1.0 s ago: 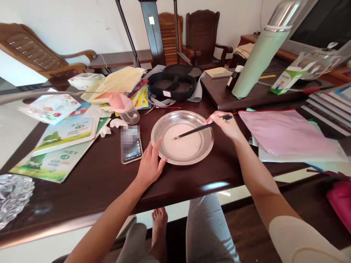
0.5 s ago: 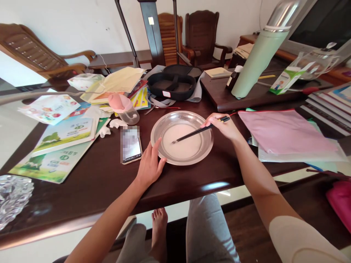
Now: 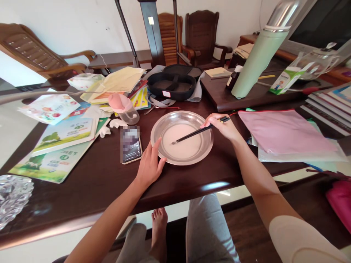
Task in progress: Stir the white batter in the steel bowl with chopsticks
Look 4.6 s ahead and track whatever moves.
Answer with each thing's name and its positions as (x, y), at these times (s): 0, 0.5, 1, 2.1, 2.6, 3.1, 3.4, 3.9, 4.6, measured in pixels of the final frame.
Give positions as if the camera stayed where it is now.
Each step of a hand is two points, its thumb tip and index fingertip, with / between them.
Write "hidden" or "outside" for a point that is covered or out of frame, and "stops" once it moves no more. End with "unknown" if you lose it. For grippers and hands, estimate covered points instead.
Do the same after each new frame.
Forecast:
pair of black chopsticks: (201, 131) (200, 132) (200, 133) (203, 129) (202, 130) (201, 130) (210, 131) (209, 131) (202, 129)
right hand: (208, 118)/(207, 127) (207, 121)/(206, 129) (207, 120)/(206, 129) (209, 117)/(208, 126) (208, 118)/(207, 126) (208, 119)/(207, 127) (216, 113)/(214, 126) (215, 113)/(214, 126) (208, 118)/(207, 126)

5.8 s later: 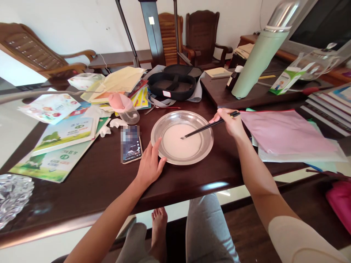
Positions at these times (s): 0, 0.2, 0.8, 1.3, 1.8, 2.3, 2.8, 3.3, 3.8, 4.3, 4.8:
pair of black chopsticks: (211, 125) (204, 132) stops
right hand: (217, 110)/(215, 122) (210, 118)/(209, 127) stops

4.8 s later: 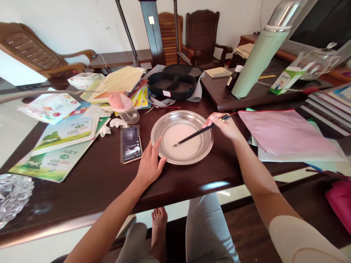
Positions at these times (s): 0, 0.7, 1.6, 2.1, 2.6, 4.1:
pair of black chopsticks: (202, 131) (211, 123) (204, 127) stops
right hand: (209, 117)/(208, 126) (218, 107)/(216, 119) (210, 115)/(209, 124) stops

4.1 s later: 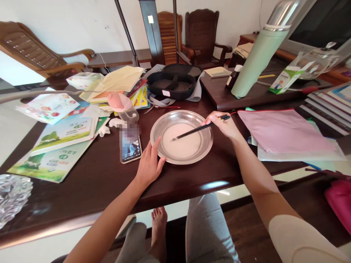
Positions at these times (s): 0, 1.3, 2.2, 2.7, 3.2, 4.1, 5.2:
pair of black chopsticks: (201, 128) (210, 128) (214, 126) (212, 127) (211, 128) (210, 126) (202, 130)
left hand: (164, 156)/(160, 138) (164, 157)/(160, 138) (164, 157)/(160, 138) (164, 157)/(160, 138) (163, 155)/(160, 139) (156, 154)/(162, 141) (158, 150)/(159, 149)
right hand: (208, 116)/(207, 124) (217, 110)/(215, 124) (220, 107)/(218, 122) (219, 108)/(217, 123) (217, 109)/(215, 123) (217, 109)/(214, 122) (208, 117)/(207, 126)

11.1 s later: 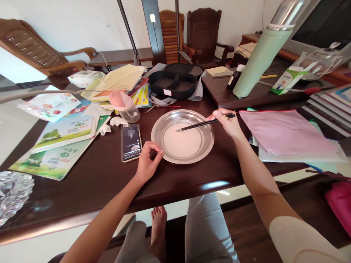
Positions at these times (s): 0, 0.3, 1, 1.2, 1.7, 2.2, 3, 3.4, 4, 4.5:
pair of black chopsticks: (207, 123) (201, 131) (207, 122) (207, 130) (204, 129) (203, 131) (208, 123) (205, 123) (210, 124) (211, 124)
right hand: (213, 112)/(211, 121) (208, 118)/(207, 127) (214, 111)/(212, 121) (214, 114)/(212, 125) (211, 116)/(209, 126) (210, 117)/(209, 127) (214, 110)/(213, 120) (212, 113)/(210, 122) (216, 110)/(214, 122) (217, 109)/(215, 121)

